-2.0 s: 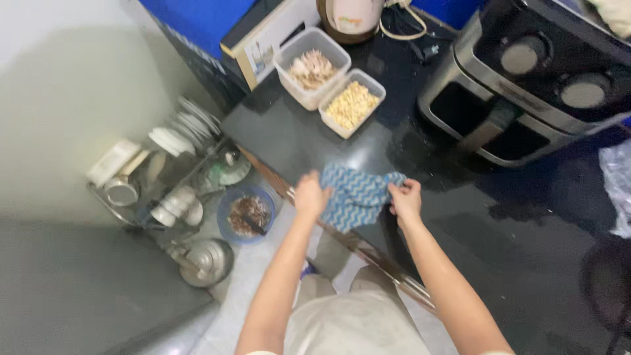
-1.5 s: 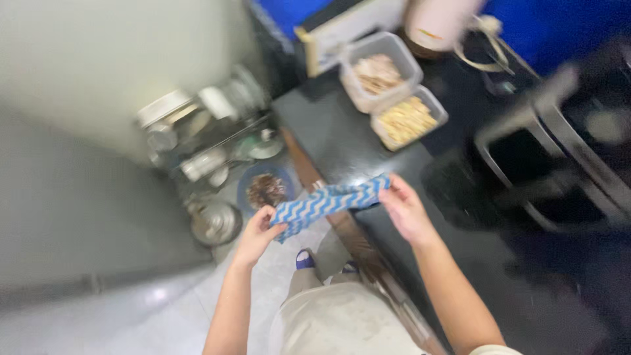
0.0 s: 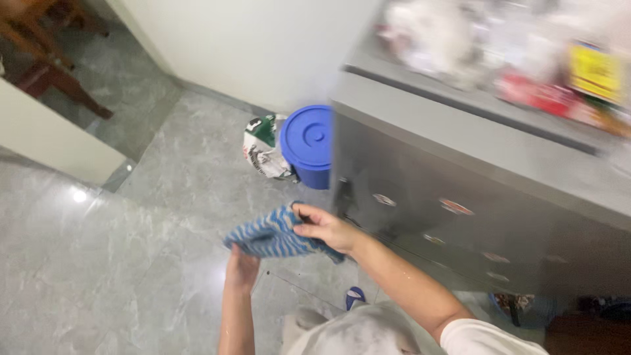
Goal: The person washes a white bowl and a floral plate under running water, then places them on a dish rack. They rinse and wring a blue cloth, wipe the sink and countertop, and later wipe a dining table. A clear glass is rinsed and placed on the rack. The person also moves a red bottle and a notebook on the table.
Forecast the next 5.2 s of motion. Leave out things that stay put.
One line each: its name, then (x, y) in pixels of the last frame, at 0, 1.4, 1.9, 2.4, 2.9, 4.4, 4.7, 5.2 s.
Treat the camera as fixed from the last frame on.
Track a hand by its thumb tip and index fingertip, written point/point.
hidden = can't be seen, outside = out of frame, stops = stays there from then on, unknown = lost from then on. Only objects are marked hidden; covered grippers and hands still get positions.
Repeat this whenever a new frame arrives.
blue zigzag cloth: (278, 235) (45, 120) outside outside outside outside outside outside
left hand: (238, 239)/(254, 222) (62, 158)/(79, 157) outside outside outside outside outside outside
right hand: (295, 229)/(284, 222) (100, 110)/(98, 107) outside outside outside outside outside outside

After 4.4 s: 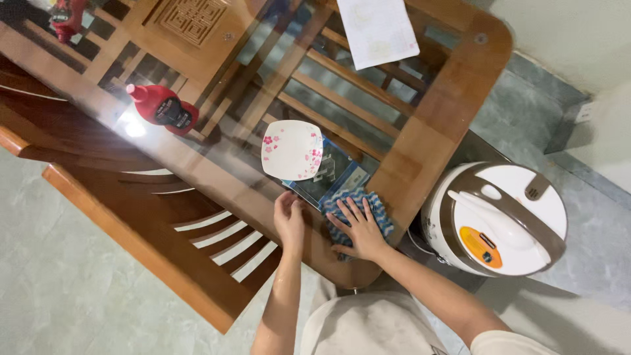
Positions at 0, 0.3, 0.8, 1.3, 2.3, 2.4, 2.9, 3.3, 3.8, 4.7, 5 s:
blue zigzag cloth: (361, 217) (378, 177) (405, 115) (408, 107) stops
white notebook: (377, 27) (377, 27) (377, 27) (365, 30) (520, 151) (502, 151) (490, 159) (443, 149) (349, 92) (362, 62) (362, 62)
left hand: (297, 201)/(293, 193) (325, 181)/(324, 174) (334, 107)/(334, 100) (339, 91)/(339, 88) (444, 167)/(436, 168) (448, 160)/(450, 167) (446, 171)/(448, 167) (392, 152)/(395, 147) (350, 146)/(353, 142) (231, 166)/(226, 148) (150, 165)/(148, 152)
right hand: (332, 246)/(329, 213) (348, 209)/(346, 178) (390, 118)/(387, 111) (398, 76)/(400, 75) (550, 179)/(547, 169) (556, 185)/(552, 173) (522, 191)/(521, 187) (477, 161)/(474, 156) (422, 121)/(415, 113) (264, 118)/(258, 106) (186, 112)/(187, 90)

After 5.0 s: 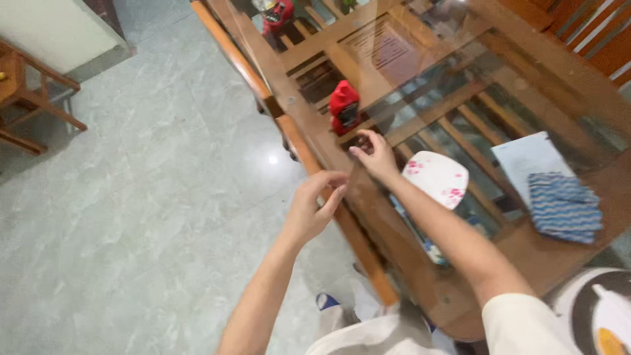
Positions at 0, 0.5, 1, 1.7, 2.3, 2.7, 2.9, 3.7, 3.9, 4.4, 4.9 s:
red sauce bottle: (344, 106) (349, 114) (325, 36) outside outside outside outside outside outside outside hidden
light blue tissue pack: hidden outside outside outside outside outside outside (269, 45) (274, 13) (261, 1) hidden
left hand: (340, 194)/(343, 183) (308, 144)/(312, 138) (209, 61)/(215, 59) outside outside outside outside outside outside (244, 2)/outside outside/(273, 6)
right hand: (351, 150)/(359, 133) (339, 131)/(388, 94) (330, 60)/(370, 22) outside outside outside (277, 11)/outside (258, 56)/(262, 59) (261, 31)/(270, 28) (251, 9)/(267, 13) outside

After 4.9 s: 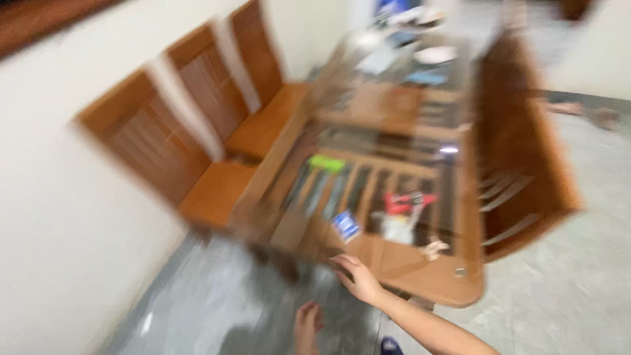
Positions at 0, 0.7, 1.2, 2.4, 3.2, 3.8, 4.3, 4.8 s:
small blue and white box: (345, 226) (339, 231) (333, 208) outside hidden hidden hidden hidden
small beige hair clip: (435, 248) (425, 250) (405, 217) outside hidden hidden hidden hidden
left hand: (314, 300)/(315, 299) (360, 235)/(345, 221) (353, 226)/(323, 205) outside (308, 279)/(295, 264) outside (627, 112)/(615, 100) (579, 57)/(584, 39)
right hand: (336, 274)/(332, 258) (410, 267)/(409, 247) (397, 235)/(397, 220) outside (373, 288)/(368, 271) outside outside/(623, 138) (590, 51)/(584, 47)

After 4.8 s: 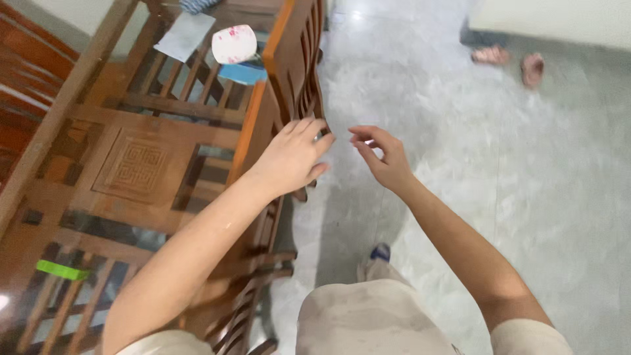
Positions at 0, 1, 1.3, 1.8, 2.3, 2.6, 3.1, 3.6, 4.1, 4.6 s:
white plate with pink flowers: (235, 44) (219, 42) (221, 78) (230, 81) outside outside outside outside outside outside
left hand: (324, 172)/(332, 141) (233, 50)/(226, 63) (230, 85)/(225, 101) (239, 102)/(241, 112) outside outside outside outside outside outside
right hand: (359, 146)/(354, 134) outside (224, 31)/(224, 37) (237, 56)/(229, 62) outside outside outside outside outside outside

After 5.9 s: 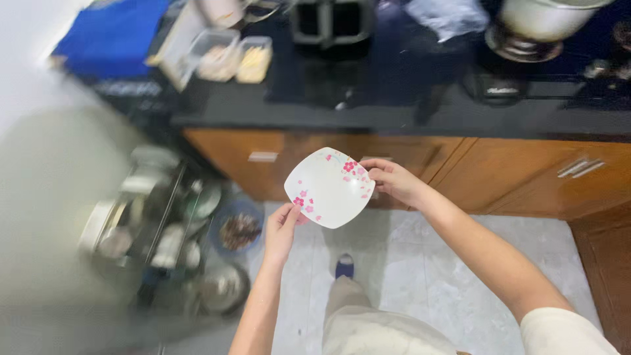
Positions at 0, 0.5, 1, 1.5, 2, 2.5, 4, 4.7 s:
white plate with pink flowers: (329, 187) (516, 151) outside outside outside outside outside outside
left hand: (299, 206)/(306, 210) (476, 139)/(474, 150) outside outside outside outside outside outside
right hand: (369, 171)/(358, 165) (567, 168)/(552, 160) outside outside outside outside outside outside

